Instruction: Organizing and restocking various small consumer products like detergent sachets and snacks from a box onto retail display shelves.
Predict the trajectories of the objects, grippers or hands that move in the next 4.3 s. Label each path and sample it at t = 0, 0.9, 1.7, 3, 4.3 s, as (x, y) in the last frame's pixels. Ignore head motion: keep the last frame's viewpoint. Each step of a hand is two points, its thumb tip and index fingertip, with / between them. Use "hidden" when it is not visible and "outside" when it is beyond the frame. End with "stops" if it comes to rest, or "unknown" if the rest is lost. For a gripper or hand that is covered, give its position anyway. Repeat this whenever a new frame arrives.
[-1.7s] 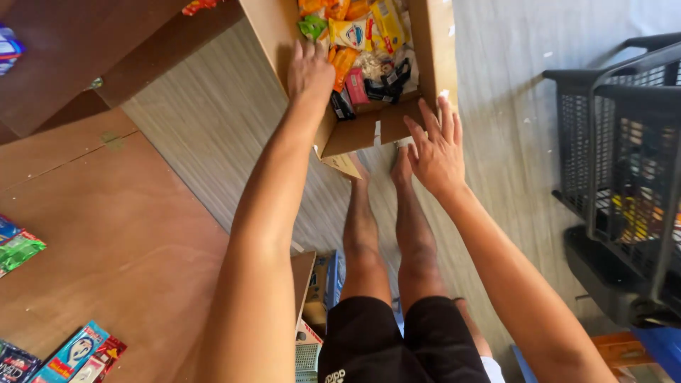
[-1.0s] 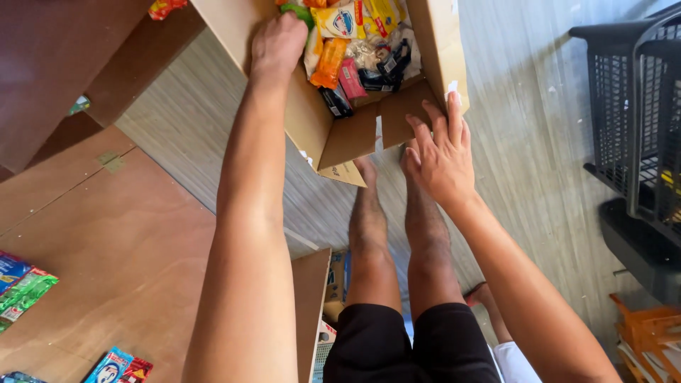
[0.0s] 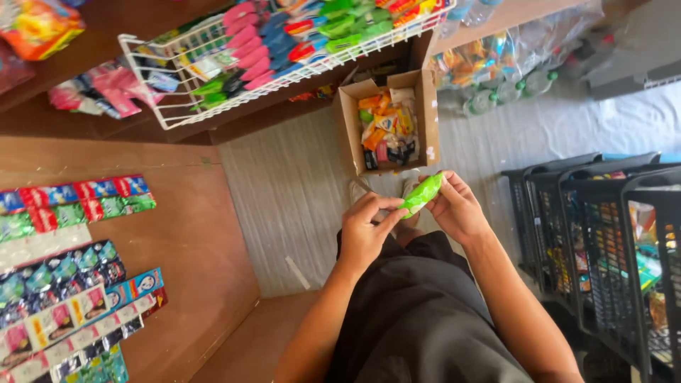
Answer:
bright green sachet: (421, 196) (253, 128) (222, 100) (218, 97) (210, 69)
left hand: (404, 211)/(399, 200) (236, 151)/(232, 138) (231, 115)/(218, 98) (226, 120)/(215, 96) (207, 129)/(192, 99)
right hand: (444, 177)/(436, 178) (288, 120)/(285, 107) (231, 101)/(224, 95) (226, 100)/(224, 89) (227, 120)/(222, 99)

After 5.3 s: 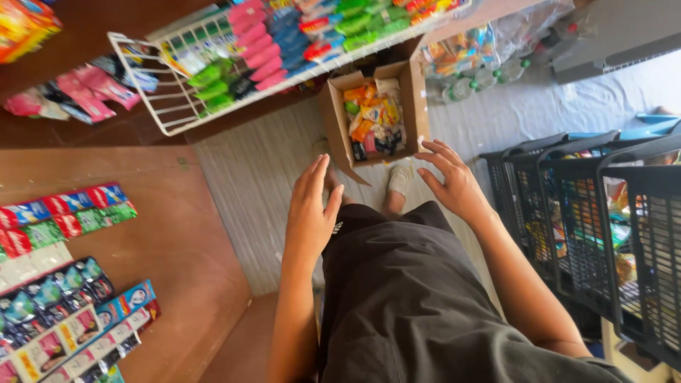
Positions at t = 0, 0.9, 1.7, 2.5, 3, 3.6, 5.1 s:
yellow and white soap packet: (372, 113) (372, 113) hidden (396, 174) (354, 201) (239, 167) (168, 111)
left hand: (339, 186)/(322, 154) (388, 131)/(384, 125) (359, 115)/(360, 107) (386, 164)/(390, 165) (271, 211)/(290, 203) (222, 177)/(215, 155) (163, 116)/(161, 116)
right hand: (419, 172)/(417, 155) (401, 144)/(399, 129) (395, 160)/(397, 137) (407, 170)/(401, 169) (373, 196)/(367, 196) (265, 170)/(257, 153) (244, 145)/(240, 142)

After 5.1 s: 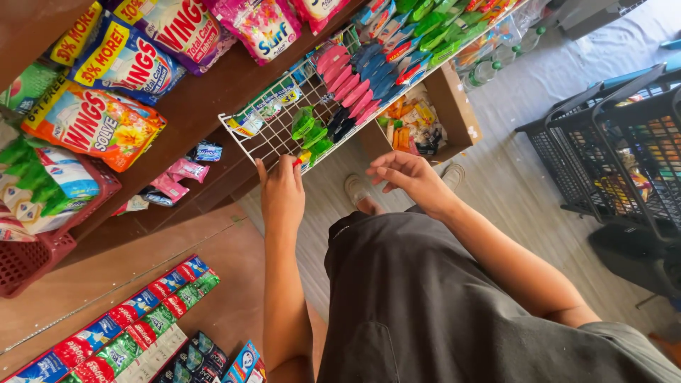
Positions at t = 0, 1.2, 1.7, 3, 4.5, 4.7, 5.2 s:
yellow and white soap packet: (302, 159) (304, 155) (316, 150) (287, 51) hidden hidden (337, 45)
left hand: (297, 164)/(294, 165) (298, 165)/(295, 158) (408, 164)/(400, 158) (259, 68)/(257, 57) (340, 116)/(335, 105) (267, 108)/(261, 97) (395, 150)/(393, 146)
right hand: (382, 169)/(373, 167) (393, 179)/(384, 175) (463, 171)/(452, 166) (467, 160)/(454, 158) (500, 151)/(489, 147) (501, 149)/(488, 144) (474, 161)/(463, 157)

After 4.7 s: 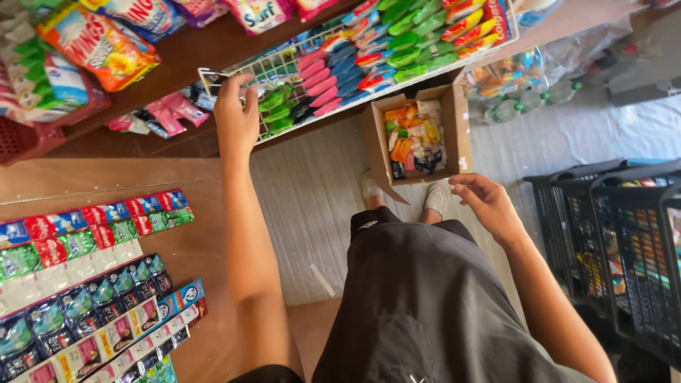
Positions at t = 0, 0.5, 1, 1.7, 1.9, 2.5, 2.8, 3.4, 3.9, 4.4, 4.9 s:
pink sachet: hidden hidden hidden (315, 103) (305, 157) (317, 87) (298, 39) (295, 51) (308, 57) (300, 51) (290, 49)
left hand: (253, 86)/(250, 75) (355, 158)/(355, 154) (333, 110)/(324, 97) (335, 132)/(326, 121) (317, 173)/(312, 163) (287, 97)/(282, 67) (328, 81)/(329, 52) (317, 90)/(318, 70) (320, 86)/(319, 56) (310, 88)/(304, 47) (297, 65)/(298, 35)
right hand: (458, 187)/(451, 179) (432, 190)/(425, 184) (342, 163)/(340, 153) (308, 145)/(299, 123) (310, 147)/(306, 134) (337, 99)/(346, 71) (322, 48)/(325, 21) (299, 52)/(302, 47) (317, 56)/(316, 52) (319, 58)/(314, 40) (321, 71)/(313, 58)

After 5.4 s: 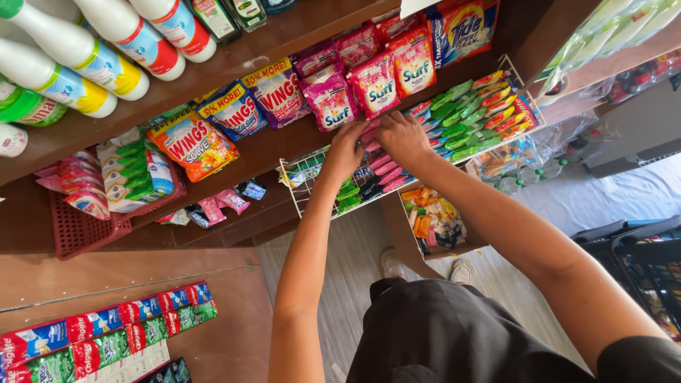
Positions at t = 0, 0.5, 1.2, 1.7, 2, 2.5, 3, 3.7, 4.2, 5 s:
left hand: (363, 146)/(366, 120) (369, 150)/(374, 120) (372, 153)/(371, 118) (380, 165)/(376, 119) (380, 164)/(374, 119) (384, 171)/(378, 124) (383, 174)/(381, 126) (385, 176)/(377, 123) (385, 183)/(381, 125) (384, 186)/(380, 122)
right hand: (383, 141)/(384, 140) (385, 159)/(382, 153) (387, 158)/(389, 153) (382, 151)/(382, 148) (392, 178)/(388, 167) (388, 163)/(389, 157) (396, 168)/(392, 165) (421, 201)/(417, 192) (403, 228)/(396, 201) (397, 221)/(393, 186)

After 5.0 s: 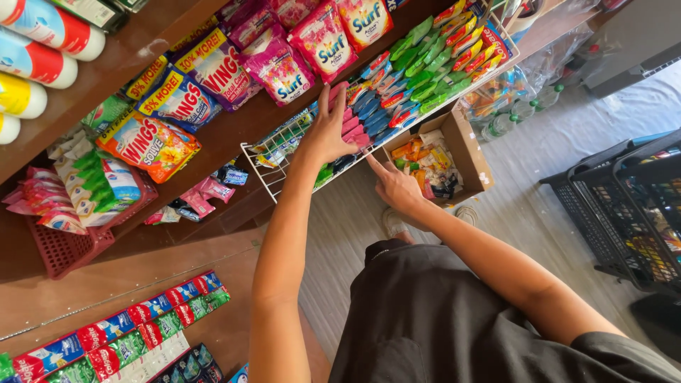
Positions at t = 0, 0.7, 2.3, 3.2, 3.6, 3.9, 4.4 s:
right hand: (380, 188)/(369, 152) (377, 187)/(368, 158) (424, 216)/(418, 192) (431, 204)/(424, 201) (416, 201)/(422, 197) (417, 200)/(420, 198) (431, 197)/(430, 199)

